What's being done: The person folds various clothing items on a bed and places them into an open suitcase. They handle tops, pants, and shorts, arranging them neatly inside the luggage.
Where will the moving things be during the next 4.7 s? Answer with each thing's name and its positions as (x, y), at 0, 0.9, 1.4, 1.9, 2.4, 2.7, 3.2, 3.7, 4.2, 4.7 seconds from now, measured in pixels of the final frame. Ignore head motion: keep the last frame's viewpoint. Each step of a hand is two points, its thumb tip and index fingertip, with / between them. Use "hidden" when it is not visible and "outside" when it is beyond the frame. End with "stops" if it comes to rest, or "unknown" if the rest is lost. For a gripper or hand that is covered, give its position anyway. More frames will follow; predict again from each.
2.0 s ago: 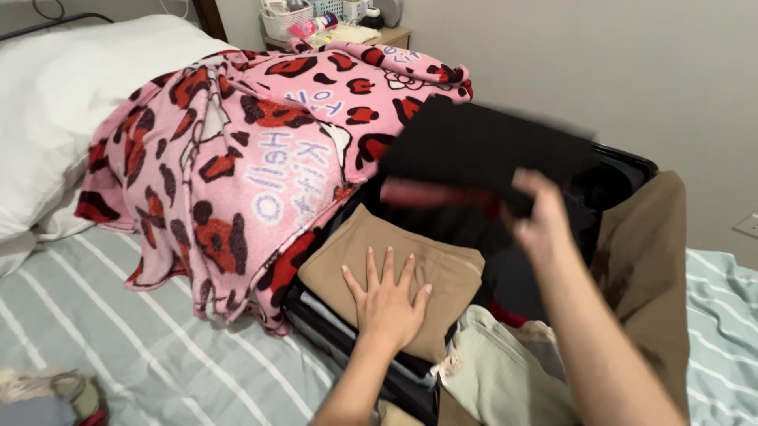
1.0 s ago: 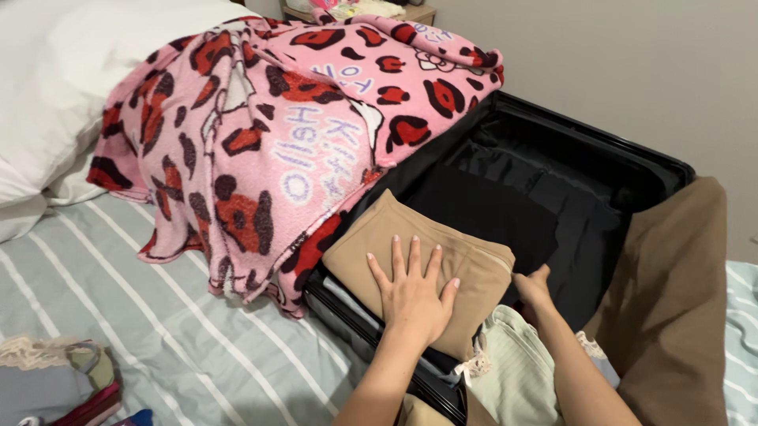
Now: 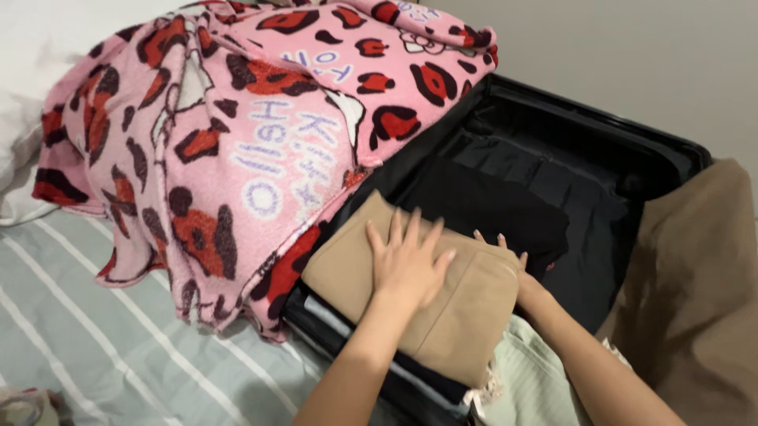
folded black and red clothes bundle: (491, 215) (499, 160) (501, 166) (507, 162) (517, 179) stops
left hand: (460, 249)/(446, 212) (459, 253)/(436, 229) (457, 252)/(436, 220) (455, 255)/(433, 215) (408, 264)/(401, 233) (413, 344)/(390, 301) outside outside outside outside
right hand: (469, 283)/(464, 253) (497, 208)/(484, 184) (484, 229)/(472, 202) (487, 224)/(481, 206) (427, 320)/(432, 280) (435, 335)/(443, 291) outside outside outside outside

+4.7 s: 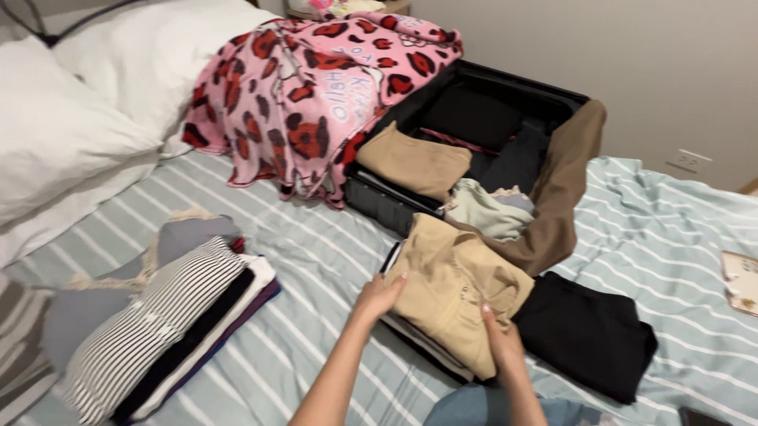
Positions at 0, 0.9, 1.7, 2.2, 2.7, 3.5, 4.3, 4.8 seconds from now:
tan zip-neck top: (458, 290) (442, 284) (316, 210) (338, 290) stops
beige collared shirt: hidden (438, 284) (438, 284) (438, 284) (449, 285) (439, 282) (315, 218) (316, 243)
left hand: (404, 273)/(377, 273) (423, 287)/(409, 276) (292, 222)/(305, 213) (354, 286)/(360, 290) (396, 280)/(387, 278) (433, 286)/(438, 276) (299, 223)/(310, 214) (309, 290)/(301, 283)
right hand: (484, 309)/(497, 317) (451, 267)/(456, 251) (411, 287)/(416, 267) (413, 289)/(418, 269) (416, 317)/(434, 279) (492, 283)/(491, 271) (428, 298)/(432, 275) (426, 296)/(431, 275)

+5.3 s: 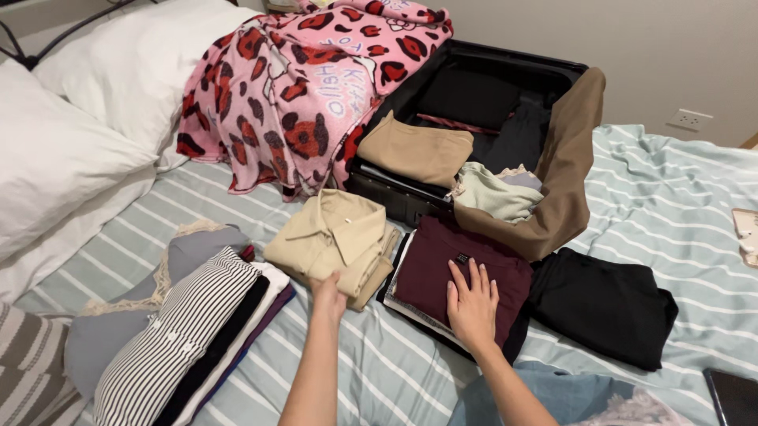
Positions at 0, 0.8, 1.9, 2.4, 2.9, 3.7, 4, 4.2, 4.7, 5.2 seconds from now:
maroon top: (462, 275) (462, 275) (463, 254) (464, 257) (465, 256) (450, 301) (450, 301) (450, 301) (461, 294) (459, 288)
cream knit top: hidden hidden (454, 279) (453, 273) (468, 265) hidden hidden hidden (448, 298) (448, 298)
gray checked shirt: hidden hidden (434, 295) (463, 294) (471, 294) hidden hidden hidden outside outside
white folded T-shirt: (417, 317) (417, 317) (417, 317) (456, 303) (457, 288) (477, 380) stops
left hand: (338, 273)/(318, 264) (406, 281)/(394, 276) (388, 296)/(392, 292) (399, 284)/(404, 270) (423, 304)/(423, 301) (432, 307)/(432, 305) (423, 322)/(426, 315) (411, 331)/(411, 327) (394, 322)/(402, 326) (405, 311)/(416, 313)
right hand: (451, 285)/(452, 261) (452, 281)/(452, 259) (460, 278)/(468, 243) (453, 285)/(464, 246) (464, 271)/(472, 241) (445, 328)/(441, 268) (437, 341)/(429, 283) (421, 350)/(416, 288) (454, 298)/(458, 264) (452, 291)/(456, 261)

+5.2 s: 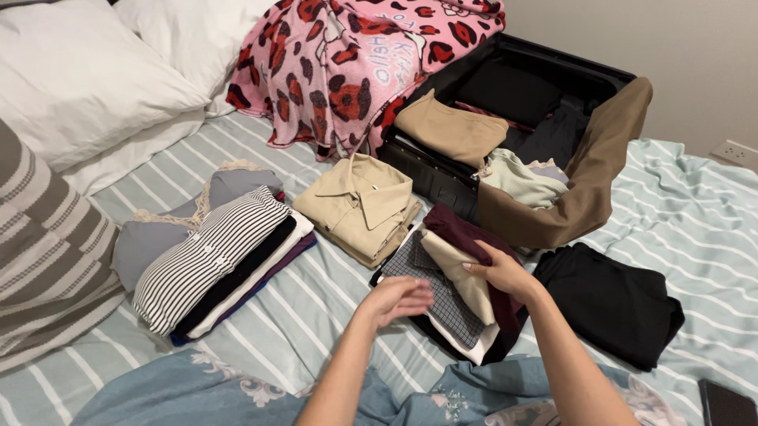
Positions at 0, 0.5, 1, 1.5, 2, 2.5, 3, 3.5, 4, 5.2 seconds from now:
maroon top: (474, 248) (461, 253) (491, 250) (557, 261) (539, 263) (571, 254) (552, 253) (547, 253) (559, 253) (471, 284)
cream knit top: (457, 272) (409, 280) (462, 287) (509, 308) (493, 289) (520, 276) (512, 300) (517, 306) (520, 304) hidden
gray checked shirt: (436, 290) (436, 290) (436, 290) (481, 286) (476, 281) (422, 210) (369, 202) stops
white folded T-shirt: (471, 346) (471, 346) (471, 346) (471, 346) (471, 346) (471, 346) (471, 346) (471, 346) (462, 289) (441, 323)
left hand: (415, 278)/(424, 284) (411, 243)/(442, 231) (451, 248)/(471, 251) (418, 290)/(414, 285) (448, 288)/(439, 285) (395, 209)/(397, 200) (343, 235)/(320, 231) (364, 260)/(349, 246) (437, 290)/(432, 280) (410, 300)/(401, 297)
right hand: (463, 265)/(471, 240) (426, 297)/(430, 249) (518, 267)/(499, 260) (569, 280)/(557, 263) (559, 280)/(543, 265) (599, 280)/(581, 262) (578, 283)/(562, 268) (570, 279)/(555, 264) (579, 278)/(561, 260) (495, 297)/(494, 295)

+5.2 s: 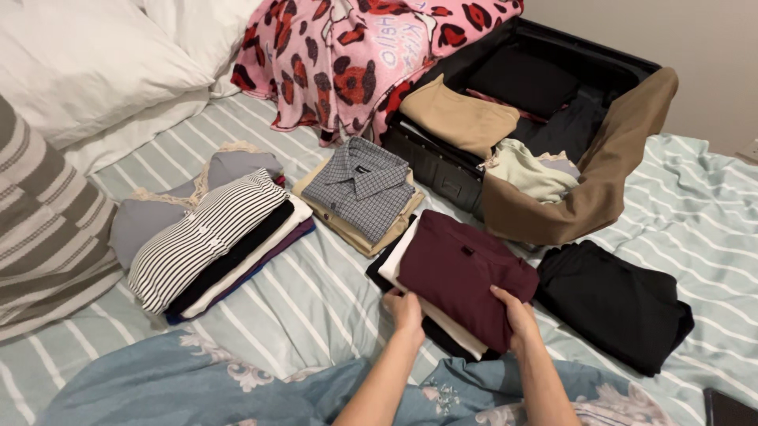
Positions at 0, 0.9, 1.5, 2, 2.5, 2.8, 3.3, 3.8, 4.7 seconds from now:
maroon top: (467, 272) (472, 255) (470, 232) (483, 298) (456, 327) (452, 315) (437, 334) (440, 329) (441, 348)
cream knit top: hidden (460, 302) (356, 236) (453, 220) (467, 276) (462, 270) (455, 282) (457, 280) (449, 295)
white folded T-shirt: (432, 310) (458, 319) (458, 319) (458, 319) (458, 319) (458, 319) (389, 265) (403, 253) (399, 270)
black folded top: (441, 336) (441, 336) (441, 336) (441, 336) (441, 336) (441, 336) (379, 272) (418, 330) (423, 351)
left hand: (407, 286)/(399, 282) (451, 278)/(454, 271) (352, 245)/(349, 231) (434, 236)/(438, 223) (416, 275)/(395, 269) (418, 267)/(402, 264) (407, 283)/(375, 286) (410, 269)/(402, 259) (395, 300)/(389, 301)
right hand: (494, 287)/(494, 285) (501, 278)/(493, 278) (487, 261)/(482, 255) (471, 308)/(462, 302) (535, 296)/(515, 284) (486, 285)/(488, 281) (477, 304)/(524, 312) (483, 302)/(549, 318) (479, 304)/(487, 319)

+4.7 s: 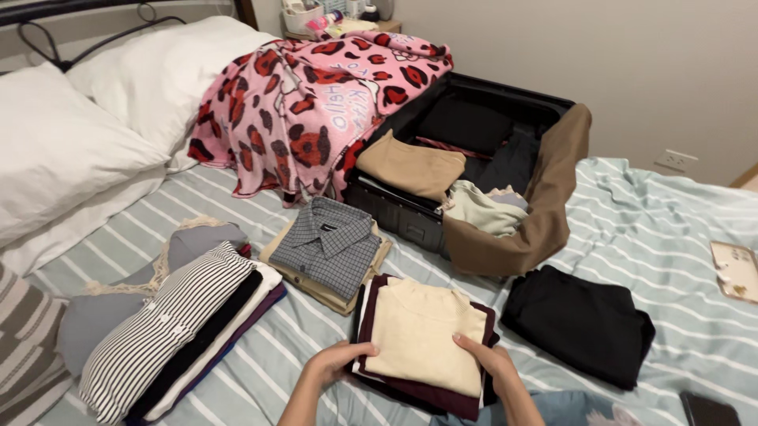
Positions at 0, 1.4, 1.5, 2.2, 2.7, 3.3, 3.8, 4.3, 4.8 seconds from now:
maroon top: (426, 393) (495, 238) (499, 224) (482, 149) (491, 157) (459, 148) (461, 140) stops
cream knit top: (426, 335) (496, 184) (499, 174) (485, 120) (461, 139) (426, 138) (426, 126) stops
white folded T-shirt: (364, 325) (459, 148) (463, 133) (462, 73) (445, 101) hidden hidden hidden hidden
black folded top: (409, 400) (472, 253) (477, 240) (475, 161) hidden hidden hidden hidden hidden
left hand: (374, 350)/(369, 351) (441, 193)/(440, 193) (446, 182)/(442, 182) (447, 128)/(431, 120) (440, 146)/(434, 155) (437, 141)/(430, 152) (436, 153)/(432, 153) (405, 219)/(393, 201) (335, 286)/(325, 287)
right hand: (457, 339)/(468, 352) (534, 218)/(521, 221) (536, 207)/(524, 211) (508, 139)/(502, 145) (477, 167)/(485, 168) (440, 164)/(456, 162) (480, 205)/(484, 192) (472, 206)/(483, 187) (397, 288)/(392, 277)

